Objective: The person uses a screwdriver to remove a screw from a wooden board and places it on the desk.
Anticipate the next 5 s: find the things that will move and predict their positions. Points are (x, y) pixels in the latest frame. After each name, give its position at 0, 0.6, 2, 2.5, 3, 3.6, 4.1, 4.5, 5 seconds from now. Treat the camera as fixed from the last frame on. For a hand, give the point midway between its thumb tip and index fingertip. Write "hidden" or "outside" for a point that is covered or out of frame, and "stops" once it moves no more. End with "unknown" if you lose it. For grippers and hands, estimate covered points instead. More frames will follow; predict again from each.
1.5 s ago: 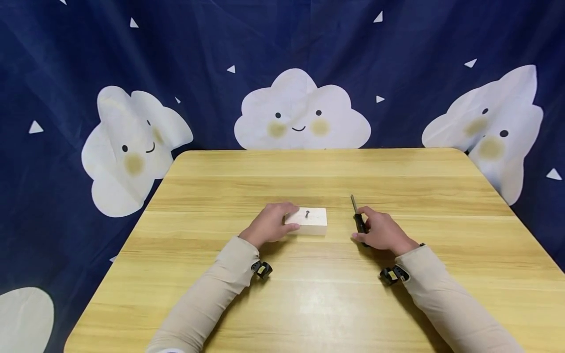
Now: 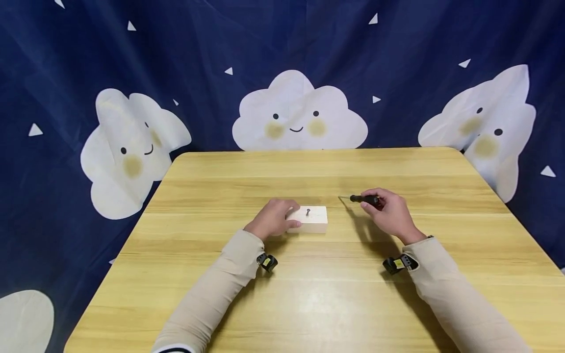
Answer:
black-handled screwdriver: (358, 198) (358, 193) (338, 184) (332, 186) (331, 186) (328, 187) (325, 185) stops
right hand: (362, 200) (364, 187) (354, 165) (347, 167) (343, 167) (336, 169) (328, 168) stops

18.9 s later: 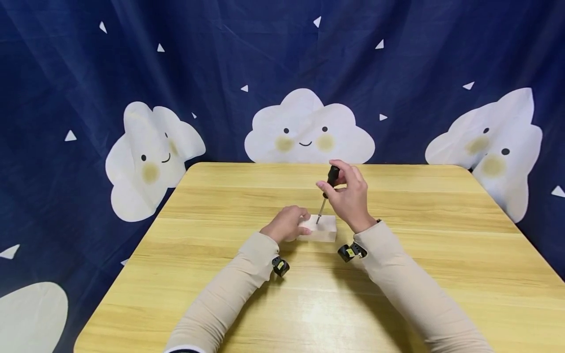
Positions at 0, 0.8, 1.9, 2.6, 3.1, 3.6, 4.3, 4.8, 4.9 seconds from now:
black-handled screwdriver: (328, 191) (328, 189) (329, 190) (328, 191) (326, 191) (331, 188) (347, 185) (353, 190) (353, 192)
left hand: (309, 226) (309, 226) (310, 227) (309, 227) (309, 227) (310, 226) (313, 224) (323, 220) (324, 220)
right hand: (323, 172) (327, 169) (327, 171) (327, 169) (327, 168) (333, 167) (348, 169) (355, 175) (356, 176)

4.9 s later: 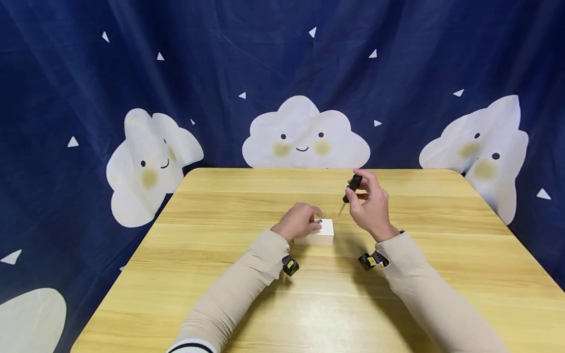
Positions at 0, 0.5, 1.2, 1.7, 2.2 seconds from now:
black-handled screwdriver: (348, 195) (347, 198) (348, 199) (350, 207) (343, 218)
small dark metal screw: (319, 222) (316, 220) (294, 215) (283, 218) hidden
left hand: (321, 223) (320, 225) (295, 219) (283, 221) (279, 229)
right hand: (351, 180) (350, 182) (354, 191) (350, 206) (341, 225)

